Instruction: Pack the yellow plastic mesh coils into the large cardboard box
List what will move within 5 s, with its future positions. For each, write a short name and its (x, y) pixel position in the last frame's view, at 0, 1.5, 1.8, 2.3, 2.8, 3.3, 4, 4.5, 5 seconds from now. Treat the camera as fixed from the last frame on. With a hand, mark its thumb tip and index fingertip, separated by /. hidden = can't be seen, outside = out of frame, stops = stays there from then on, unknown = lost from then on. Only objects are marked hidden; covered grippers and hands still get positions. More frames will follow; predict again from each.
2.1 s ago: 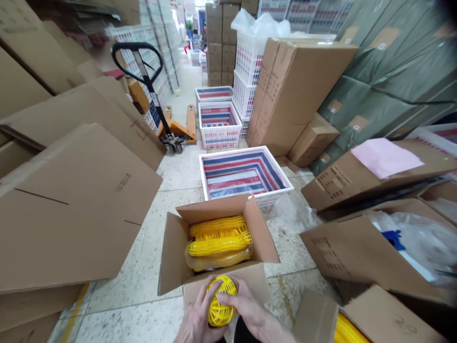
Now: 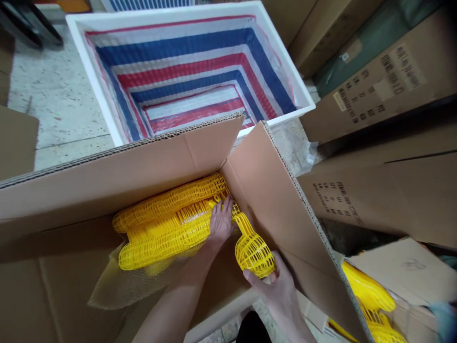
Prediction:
small bunch of yellow mesh scoops: (253, 253) hidden (254, 243) (232, 205) (226, 209) hidden hidden hidden hidden
straight stack of yellow mesh scoops: (177, 239) (168, 231) (168, 229) (166, 232) (169, 235) (174, 236) (180, 238) stops
left hand: (234, 220)/(232, 200) (229, 223)/(227, 224) (224, 226)/(221, 223) (227, 225)/(232, 218) (217, 225)/(219, 226) (214, 246)/(213, 242) (197, 228)/(200, 233) (176, 239)/(174, 239) (177, 237)/(175, 236)

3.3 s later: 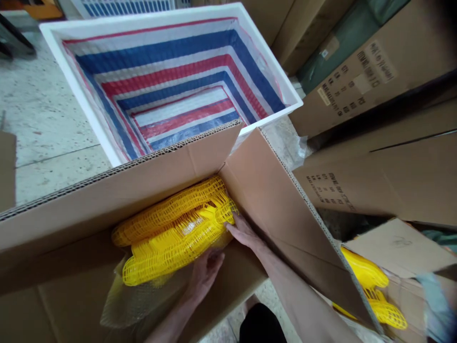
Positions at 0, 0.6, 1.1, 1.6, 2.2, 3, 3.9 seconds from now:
straight stack of yellow mesh scoops: (177, 244) (182, 245) (181, 247) (178, 248) (177, 250) (178, 249) (174, 253)
left hand: (219, 248)/(218, 244) (201, 232)/(203, 236) (181, 246)/(178, 246) (181, 244)/(179, 243) (210, 230)/(216, 229) (215, 225)/(212, 225) (215, 221)/(215, 219)

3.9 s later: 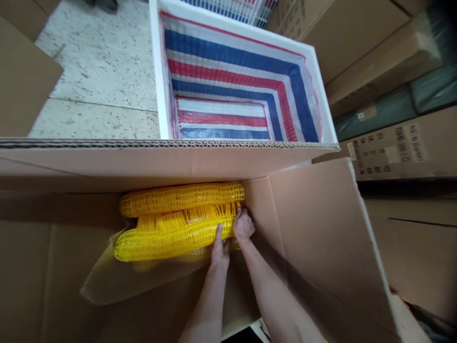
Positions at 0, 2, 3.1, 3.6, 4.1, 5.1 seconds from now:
straight stack of yellow mesh scoops: (176, 240) (196, 229) (196, 229) hidden hidden hidden
left hand: (225, 225)/(224, 222) (152, 273)/(151, 259) unknown

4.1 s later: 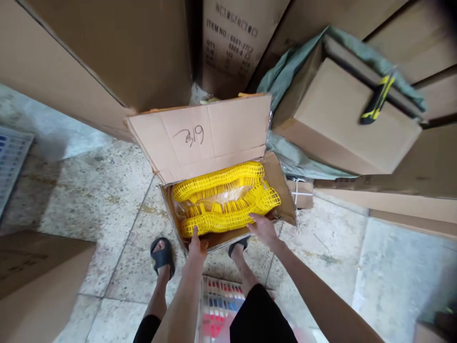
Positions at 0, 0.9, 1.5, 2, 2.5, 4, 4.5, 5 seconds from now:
long curved stack of yellow mesh scoops: (230, 218) (232, 220) (228, 219) (229, 219) (231, 220) (238, 214) (239, 215) (233, 222)
right hand: (251, 222)/(250, 214) (245, 224)/(248, 217) (266, 204)/(273, 199) (266, 209)/(267, 205) (264, 204)/(268, 200) (196, 212)/(197, 210) (221, 209)/(219, 206) (266, 203)/(271, 198)

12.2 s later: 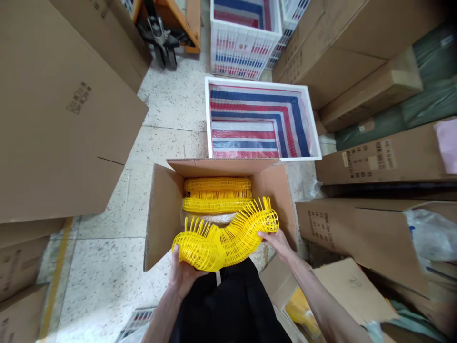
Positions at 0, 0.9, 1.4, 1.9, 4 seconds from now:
long curved stack of yellow mesh scoops: (227, 244) (226, 240) (225, 219) (222, 212) (221, 209)
left hand: (182, 244)/(194, 240) (177, 246)/(189, 237) (188, 210)/(197, 211) (199, 203)/(203, 205) (202, 197)/(193, 192)
right hand: (258, 232)/(260, 225) (257, 231)/(260, 221) (247, 217)/(251, 210) (243, 210)/(246, 207) (212, 218)/(217, 214)

